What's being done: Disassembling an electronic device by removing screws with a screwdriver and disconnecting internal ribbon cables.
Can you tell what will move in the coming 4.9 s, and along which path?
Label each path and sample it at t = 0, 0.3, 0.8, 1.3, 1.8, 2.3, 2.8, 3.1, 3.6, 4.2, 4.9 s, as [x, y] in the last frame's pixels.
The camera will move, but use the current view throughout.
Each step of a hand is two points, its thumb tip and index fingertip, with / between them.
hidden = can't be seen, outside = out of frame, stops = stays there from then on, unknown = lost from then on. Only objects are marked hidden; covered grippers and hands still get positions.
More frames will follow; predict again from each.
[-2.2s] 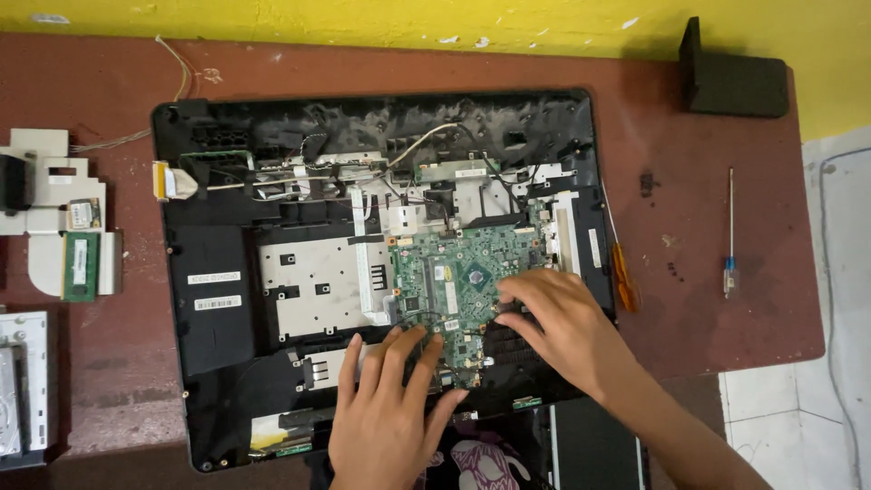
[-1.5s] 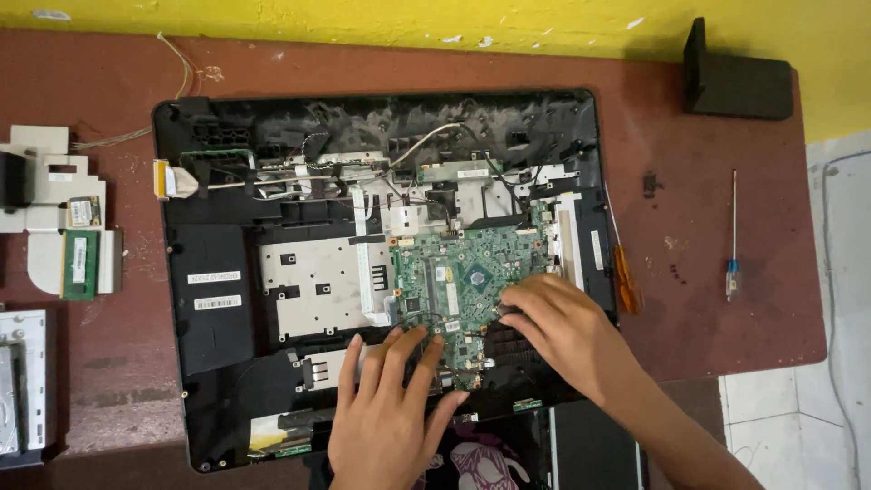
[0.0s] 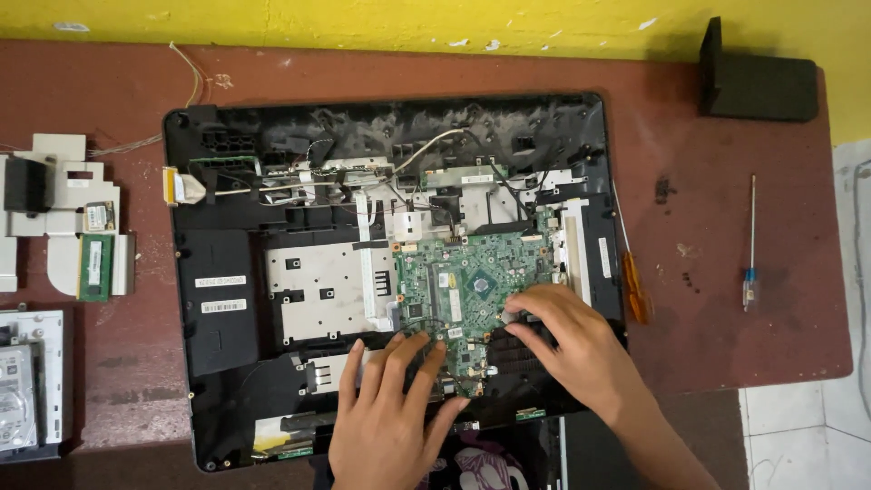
right hand: [509, 333]/[508, 305] [507, 331]/[509, 305] [508, 333]/[510, 295] [505, 332]/[508, 297] [505, 330]/[505, 303] [503, 333]/[502, 305] [496, 341]/[492, 317] [468, 348]/[472, 335] [474, 348]/[476, 342] [514, 329]/[517, 316] [506, 331]/[511, 304]

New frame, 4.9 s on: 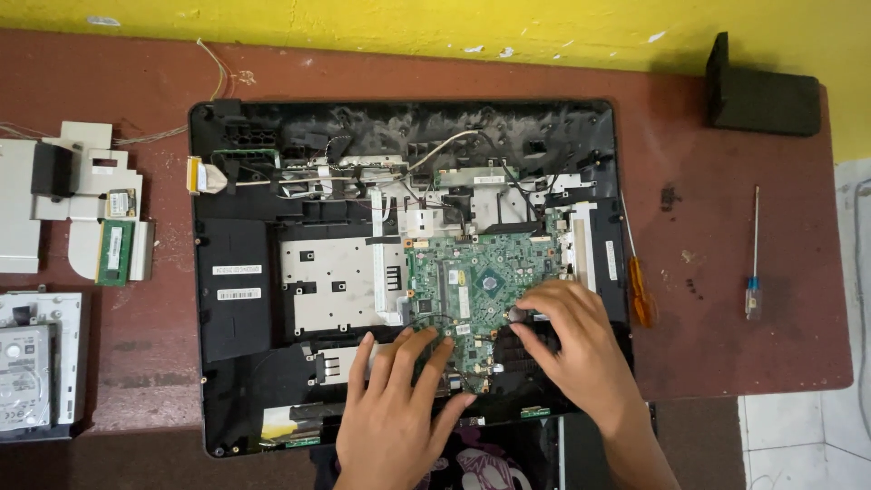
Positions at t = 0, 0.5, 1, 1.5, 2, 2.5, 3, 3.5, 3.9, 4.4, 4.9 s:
right hand: [513, 330]/[518, 303] [515, 330]/[517, 307] [515, 330]/[516, 308] [516, 329]/[517, 308] [516, 328]/[517, 309] [517, 327]/[517, 309] [513, 331]/[515, 305] [515, 328]/[513, 310] [513, 332]/[513, 314] [516, 350]/[512, 318] [521, 351]/[519, 314]

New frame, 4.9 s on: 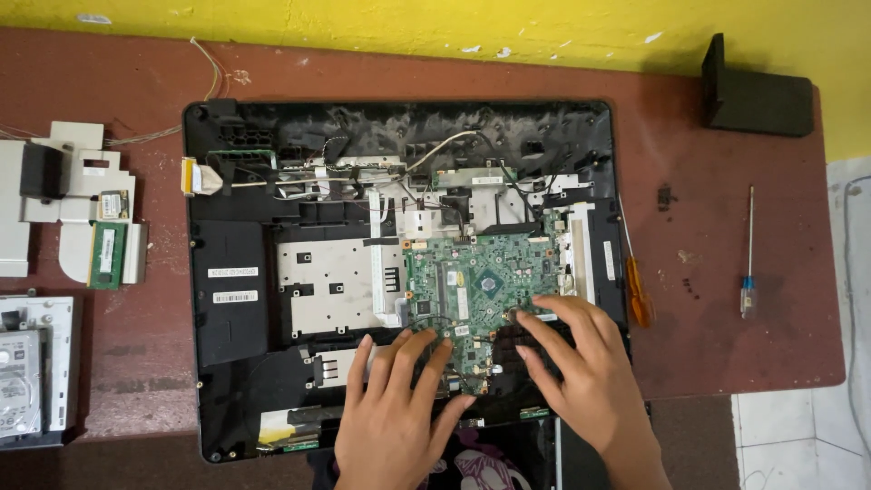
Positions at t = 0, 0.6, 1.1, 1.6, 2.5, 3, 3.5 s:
right hand: [520, 351]/[519, 314] [518, 355]/[510, 315] [516, 357]/[513, 320] [518, 355]/[513, 319] [560, 358]/[569, 328] unknown

